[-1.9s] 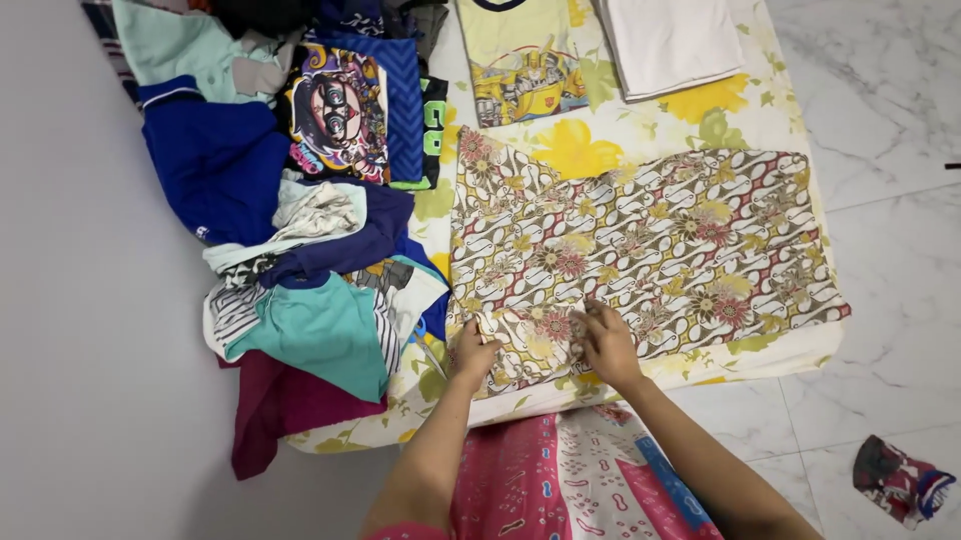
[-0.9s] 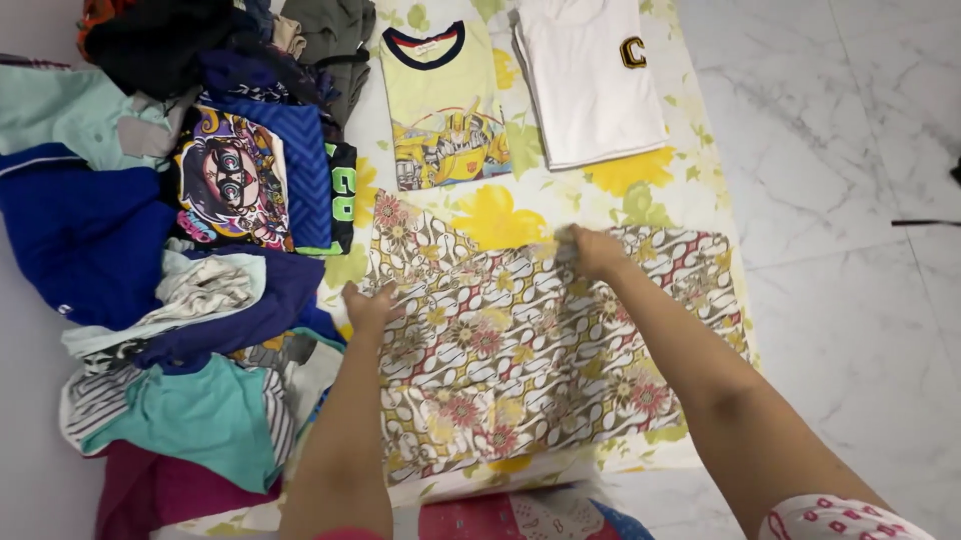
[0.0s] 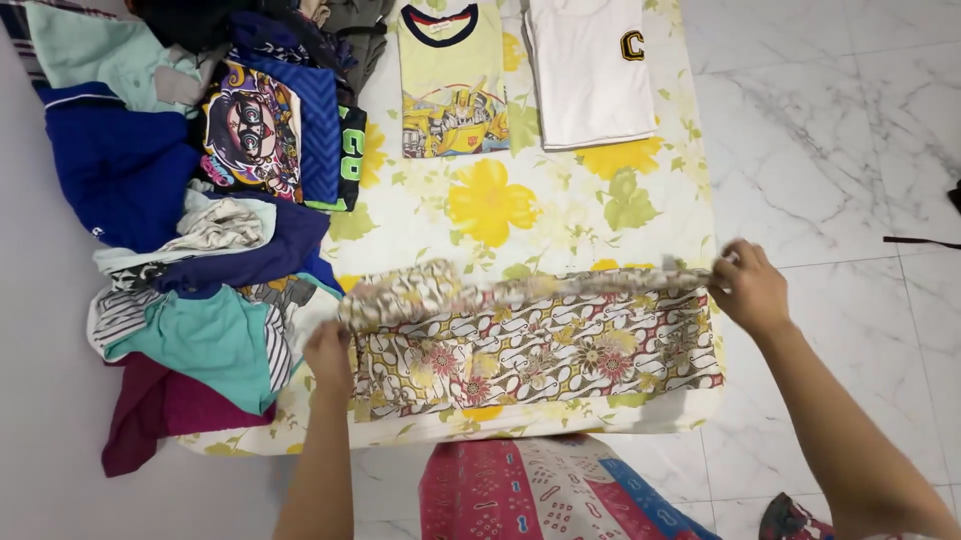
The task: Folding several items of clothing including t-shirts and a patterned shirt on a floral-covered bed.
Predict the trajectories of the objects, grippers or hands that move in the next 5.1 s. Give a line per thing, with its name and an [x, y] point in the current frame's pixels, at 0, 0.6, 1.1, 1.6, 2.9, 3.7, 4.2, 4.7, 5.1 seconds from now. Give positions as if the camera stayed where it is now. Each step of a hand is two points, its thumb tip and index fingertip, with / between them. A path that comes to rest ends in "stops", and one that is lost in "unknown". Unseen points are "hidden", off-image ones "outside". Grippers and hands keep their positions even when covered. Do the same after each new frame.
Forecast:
brown floral batik collared shirt: [533, 327] [536, 347] [544, 344] [542, 337] [532, 339] [534, 332] [527, 343] [534, 332] [529, 335]
left hand: [336, 322]/[339, 326] [379, 375]/[374, 382] [384, 352]/[360, 342] [360, 299]/[364, 296] [383, 319]/[381, 301] [382, 348]/[375, 351] [378, 339]/[365, 314] [374, 396]/[361, 391] [369, 404]/[369, 400]
right hand: [705, 289]/[712, 280] [696, 342]/[704, 345] [690, 324]/[727, 311] [688, 269]/[695, 269] [473, 336]/[489, 327] [487, 339]/[490, 336] [612, 335]/[629, 323] [585, 330]/[594, 297] [674, 327]/[705, 309]

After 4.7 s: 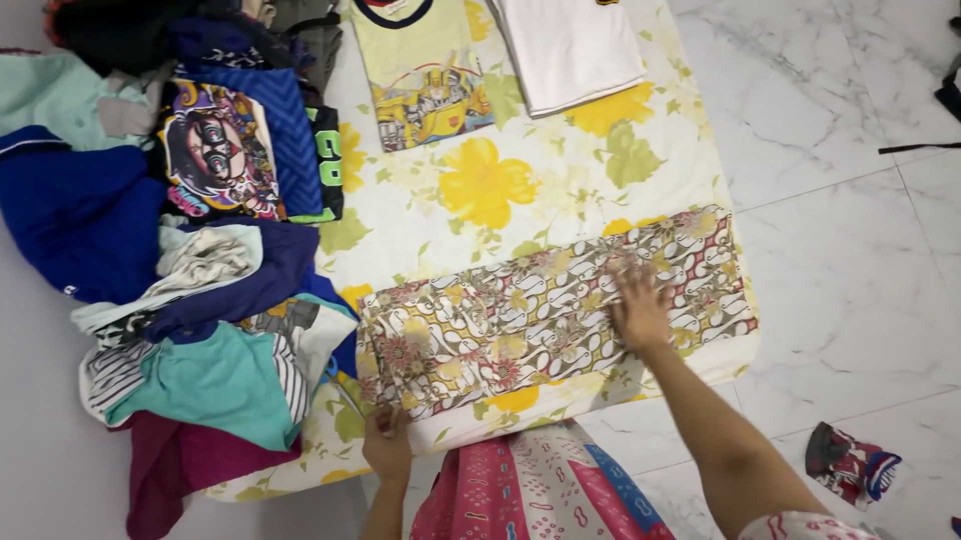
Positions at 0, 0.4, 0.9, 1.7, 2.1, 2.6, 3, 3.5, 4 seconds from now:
brown floral batik collared shirt: [556, 315] [550, 319] [554, 318] [472, 346] [461, 345] [450, 344] [449, 340] [451, 343] [451, 348]
left hand: [403, 412]/[389, 409] [400, 421]/[398, 416] [492, 384]/[480, 347] [416, 362]/[412, 352] [408, 375]/[383, 348] [407, 334]/[387, 329] [413, 322]/[412, 331] [411, 328]/[404, 337] [371, 330]/[385, 338]
right hand: [607, 303]/[610, 268] [695, 283]/[722, 259] [688, 271]/[698, 270] [544, 331]/[545, 324] [431, 352]/[424, 336] [463, 284]/[466, 289] [457, 284]/[457, 289] [458, 287]/[456, 293] [501, 322]/[506, 316]

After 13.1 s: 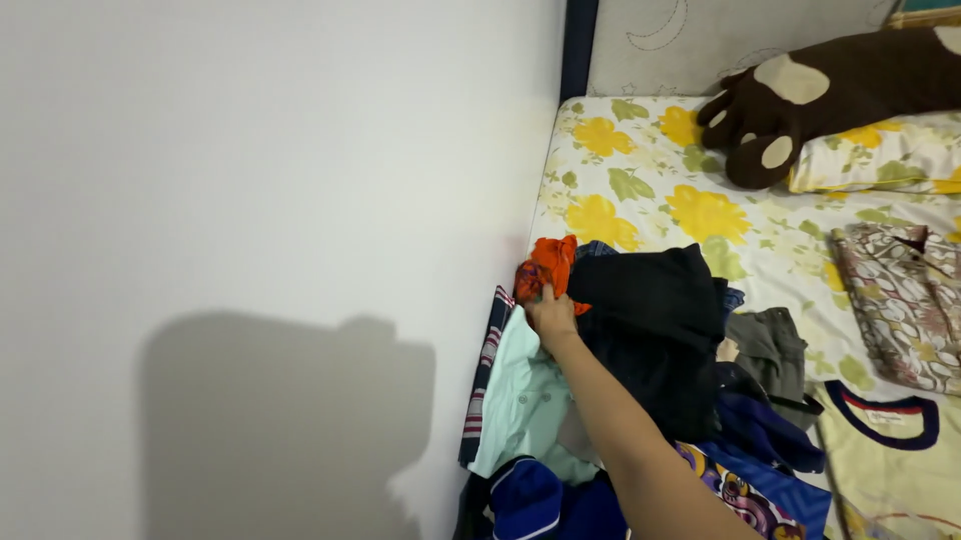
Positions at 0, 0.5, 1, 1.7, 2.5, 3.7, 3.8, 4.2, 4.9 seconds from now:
orange tie-dye t-shirt: [550, 270] [584, 473] outside hidden hidden hidden hidden hidden hidden
royal blue polo shirt: [541, 505] outside outside outside stops
right hand: [537, 319]/[525, 306] [621, 528]/[617, 501] outside unknown

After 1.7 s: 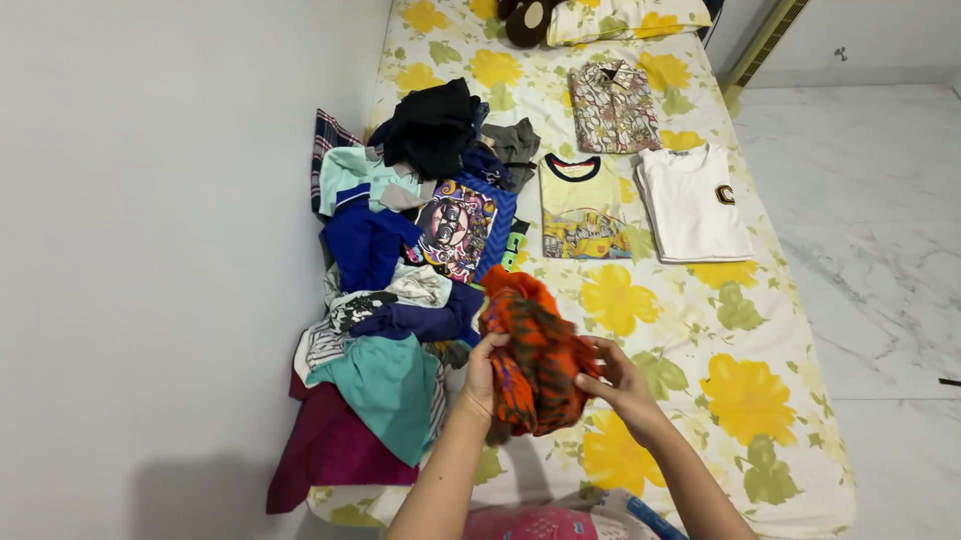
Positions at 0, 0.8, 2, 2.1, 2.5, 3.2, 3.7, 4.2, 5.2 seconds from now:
orange tie-dye t-shirt: [538, 357] [629, 401] [760, 329] [747, 339] [729, 414] [691, 440] [704, 371] [696, 314] [682, 330]
left hand: [499, 332]/[524, 321] [574, 387]/[535, 338] [554, 350]/[547, 324] [524, 316]/[537, 301] [529, 343]/[572, 328] [519, 307]/[520, 307] [532, 211]/[539, 218] [526, 168]/[533, 172] [520, 386]/[513, 385]
right hand: [581, 376]/[581, 356] [698, 375]/[681, 370] outside outside [918, 369]/[938, 375] [899, 518]/[907, 534] outside outside [894, 384]/[876, 371]

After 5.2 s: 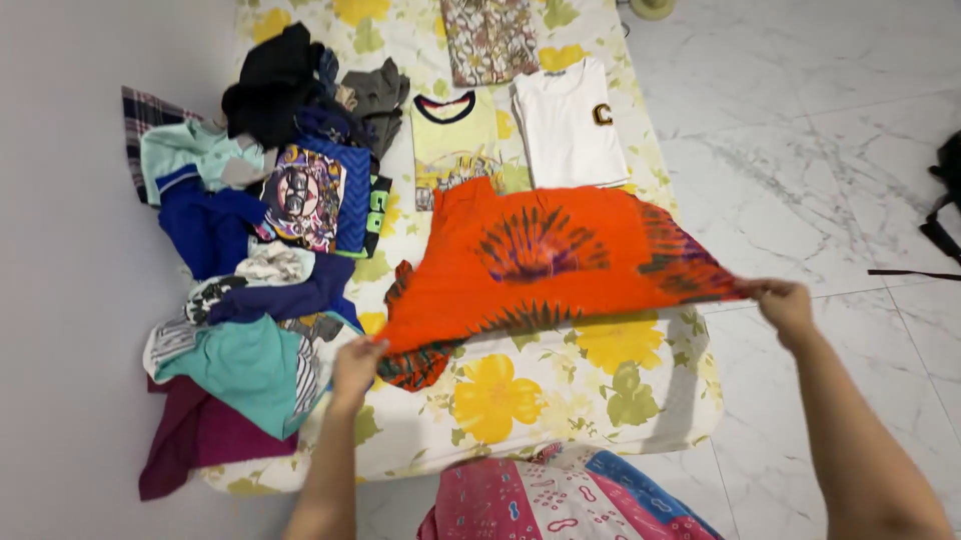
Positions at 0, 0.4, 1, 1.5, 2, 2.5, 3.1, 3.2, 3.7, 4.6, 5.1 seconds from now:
orange tie-dye t-shirt: [548, 267] [551, 320] [551, 346] [549, 339] [547, 335] [548, 335] [549, 328] [556, 327] [550, 334] [547, 359] [547, 359]
orange and green tie-dye shorts: [410, 357] [410, 357] [410, 357] [410, 357] [410, 357] [410, 357] [410, 357] [410, 357] [410, 357] [410, 357] [425, 309]
left hand: [384, 344]/[379, 344] [414, 415]/[404, 420] [422, 461]/[414, 457] [442, 393]/[442, 375] [415, 364]/[433, 383] [447, 414]/[432, 391] [424, 287]/[414, 286] [430, 271]/[415, 272] [415, 284]/[412, 291] [420, 390]/[410, 389] [402, 350]/[393, 339]
right hand: [755, 296]/[740, 284] [710, 360]/[715, 358] [706, 391]/[711, 390] [484, 350]/[486, 340] [479, 395]/[469, 394] [508, 421]/[483, 406] [611, 264]/[608, 245] [624, 257]/[619, 237] [658, 257]/[663, 256] [630, 340]/[630, 329] [460, 304]/[472, 292]

